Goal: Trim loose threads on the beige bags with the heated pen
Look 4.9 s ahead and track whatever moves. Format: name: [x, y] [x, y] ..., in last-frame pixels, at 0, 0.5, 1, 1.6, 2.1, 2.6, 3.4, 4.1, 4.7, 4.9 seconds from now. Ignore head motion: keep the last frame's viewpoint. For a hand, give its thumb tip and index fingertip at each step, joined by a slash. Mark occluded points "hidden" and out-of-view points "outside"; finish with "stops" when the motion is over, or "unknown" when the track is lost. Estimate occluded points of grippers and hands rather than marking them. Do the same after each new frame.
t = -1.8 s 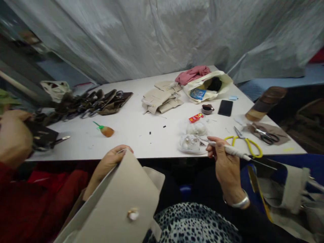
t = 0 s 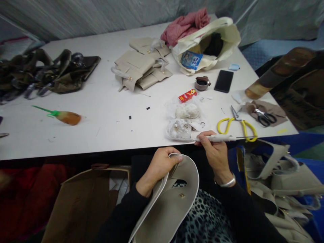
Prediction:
white heated pen: [218, 138] [209, 144] [209, 149] [215, 136] [207, 139] [212, 139] [201, 141] [199, 186] [225, 179] [222, 183]
beige handbag: [168, 201] [171, 205] [172, 206] [166, 199] [163, 198] [164, 200] [167, 202] [165, 206] [167, 218] [167, 219]
left hand: [183, 158]/[182, 158] [185, 161]/[184, 160] [186, 165]/[184, 164] [179, 156]/[174, 156] [176, 153]/[170, 153] [179, 157]/[174, 155] [180, 159]/[176, 157] [179, 159]/[174, 158] [182, 168]/[177, 167] [184, 171]/[179, 168]
right hand: [199, 135]/[198, 138] [193, 145]/[192, 150] [192, 157]/[191, 160] [200, 131]/[198, 132] [193, 135]/[191, 134] [197, 138]/[193, 142] [186, 145]/[185, 150] [184, 176]/[183, 174] [210, 162]/[203, 159] [206, 166]/[202, 165]

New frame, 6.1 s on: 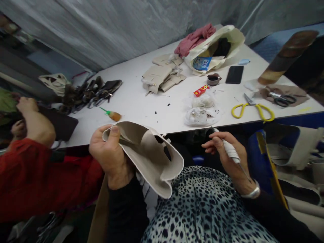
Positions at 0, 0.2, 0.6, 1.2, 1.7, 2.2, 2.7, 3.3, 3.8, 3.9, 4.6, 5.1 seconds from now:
white heated pen: [229, 149] [208, 156] [192, 155] [196, 157] [201, 155] [190, 164] [196, 161] [197, 160] [198, 158] [196, 158] [182, 149] [183, 146]
beige handbag: [147, 154] [140, 141] [154, 139] [154, 147] [156, 159] [160, 159] [163, 158] [164, 162] [164, 166] [161, 168] [153, 186] [154, 181]
left hand: [118, 126]/[114, 127] [111, 129]/[105, 133] [127, 128]/[122, 133] [133, 149]/[125, 159] [130, 167]/[125, 169] [136, 165]/[136, 168] [138, 165]/[137, 167] [137, 169]/[138, 175] [129, 170]/[134, 176] [121, 169]/[128, 173] [168, 154]/[172, 137] [175, 148]/[178, 137]
right hand: [213, 138]/[211, 138] [190, 151]/[197, 147] [176, 157]/[188, 148] [182, 155]/[193, 151] [190, 152]/[195, 150] [180, 161]/[182, 159] [185, 157]/[187, 154] [183, 156]/[188, 154] [184, 154]/[189, 152] [181, 153]/[186, 150] [170, 145]/[175, 145] [173, 141]/[176, 142]

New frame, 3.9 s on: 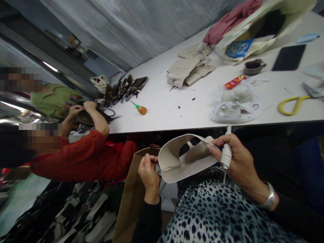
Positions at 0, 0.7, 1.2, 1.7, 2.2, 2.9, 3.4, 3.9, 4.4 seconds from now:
white heated pen: [227, 153] [210, 142] [210, 140] [245, 131] [272, 112] [263, 111] [259, 108] [257, 112] [254, 116]
beige handbag: [185, 158] [178, 173] [178, 169] [170, 158] [205, 162] [207, 151] [208, 152] [206, 154] [207, 157]
left hand: [148, 154]/[153, 159] [194, 146]/[199, 130] [200, 141]/[204, 130] [176, 124]/[174, 123] [219, 133]/[220, 135] [222, 128]/[222, 131] [221, 129]/[221, 131] [222, 130]/[222, 132] [223, 131]/[223, 133]
right hand: [208, 146]/[213, 144] [197, 137]/[202, 138] [199, 133]/[202, 135] [233, 119]/[229, 116] [252, 106]/[250, 109] [244, 107]/[242, 109] [240, 106]/[239, 109] [238, 112]/[236, 118] [234, 118]/[233, 124]

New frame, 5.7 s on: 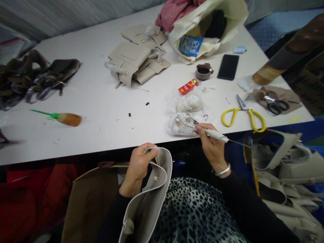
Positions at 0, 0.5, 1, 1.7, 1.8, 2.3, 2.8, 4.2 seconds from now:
white heated pen: [215, 134] [205, 140] [195, 143] [187, 141] [186, 141] [182, 182] [204, 171] [186, 169]
beige handbag: [148, 197] [143, 203] [150, 207] [150, 206] [151, 206] [150, 208] [152, 209] [162, 210]
left hand: [161, 150]/[157, 151] [157, 153]/[154, 154] [163, 157]/[160, 157] [163, 157]/[161, 157] [163, 155]/[161, 156] [162, 158]/[159, 158] [161, 157]/[158, 159] [175, 170]/[169, 165]
right hand: [199, 128]/[196, 129] [191, 132]/[190, 132] [175, 148]/[174, 152] [169, 147]/[170, 151] [168, 146]/[169, 150] [167, 171]/[164, 172] [184, 158]/[177, 150] [170, 168]/[175, 164]

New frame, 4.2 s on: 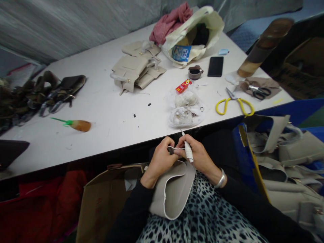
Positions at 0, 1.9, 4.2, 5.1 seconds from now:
white heated pen: [188, 150] [250, 125] [106, 194] [138, 227]
beige handbag: [129, 70] [129, 70] [108, 216] outside
left hand: [179, 154]/[173, 150] [114, 129]/[118, 131] [68, 168]/[103, 155] [127, 196]/[122, 190]
right hand: [175, 150]/[178, 147] [221, 111]/[218, 108] [86, 187]/[96, 193] [120, 225]/[132, 240]

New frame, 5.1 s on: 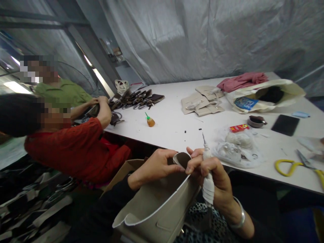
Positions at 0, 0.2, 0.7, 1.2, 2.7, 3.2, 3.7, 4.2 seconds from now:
white heated pen: [208, 178] [209, 177] [201, 187] [215, 183] [221, 180] [229, 180] [272, 175] [267, 166]
beige handbag: [157, 202] [160, 201] [152, 204] [164, 230] [206, 220] [212, 193] [215, 173] [215, 167]
left hand: [185, 171]/[179, 167] [182, 170]/[180, 169] [170, 153]/[167, 158] [181, 169]/[171, 175] [211, 188]/[219, 176] [218, 177]/[220, 176] [219, 168]/[217, 170] [222, 164]/[220, 167]
right hand: [195, 173]/[205, 180] [195, 171]/[206, 178] [190, 184]/[200, 190] [193, 186]/[208, 174] [207, 172]/[212, 175] [215, 170]/[216, 175] [254, 160]/[250, 157] [249, 155]/[248, 156]

